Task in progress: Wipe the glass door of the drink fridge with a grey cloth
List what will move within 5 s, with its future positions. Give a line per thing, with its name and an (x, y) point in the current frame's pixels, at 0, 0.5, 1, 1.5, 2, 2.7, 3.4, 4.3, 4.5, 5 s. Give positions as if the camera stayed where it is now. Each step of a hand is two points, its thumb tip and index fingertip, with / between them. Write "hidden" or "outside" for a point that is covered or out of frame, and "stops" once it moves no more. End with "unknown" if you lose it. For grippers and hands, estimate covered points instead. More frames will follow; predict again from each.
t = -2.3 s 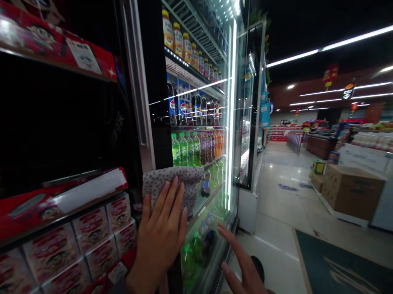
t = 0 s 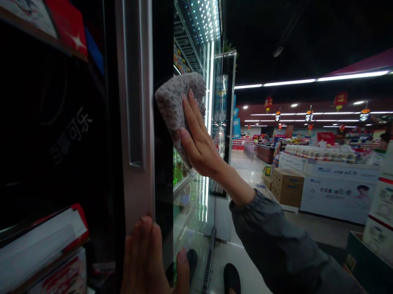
grey dotted cloth: (180, 110) (209, 136) (210, 195) (178, 231) (181, 240) (178, 249) (180, 254) (183, 252) (185, 254) (189, 253)
right hand: (178, 126)/(177, 94) (209, 136)/(210, 128) (208, 200)/(207, 187) (178, 277)/(165, 246) (192, 265)/(177, 239) (199, 274)/(181, 248) (200, 282)/(183, 249) (201, 280)/(184, 248) (203, 281)/(186, 248) (204, 276)/(189, 246)

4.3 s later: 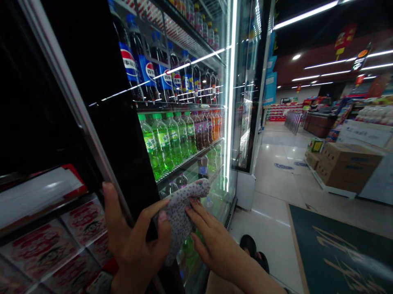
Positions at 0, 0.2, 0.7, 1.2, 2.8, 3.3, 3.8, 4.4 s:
grey dotted cloth: (182, 212) (185, 214) (190, 214) (202, 213) (199, 189) (213, 188) (207, 211) (177, 221)
left hand: (157, 209)/(166, 203) (157, 208)/(167, 205) (157, 208)/(166, 208) (155, 209)/(166, 207) (156, 218)/(166, 198) unknown
right hand: (196, 237)/(183, 209) (199, 237)/(186, 210) (202, 234)/(191, 209) (208, 226)/(208, 200) (199, 212)/(192, 194) (212, 203)/(210, 190) (204, 222)/(202, 203) (163, 284)/(164, 223)

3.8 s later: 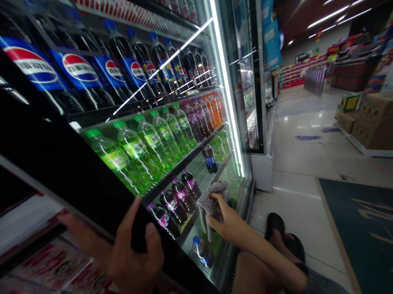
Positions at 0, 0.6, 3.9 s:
grey dotted cloth: (211, 206) (168, 227) hidden
right hand: (209, 217)/(206, 197) (158, 293)/(157, 230) unknown

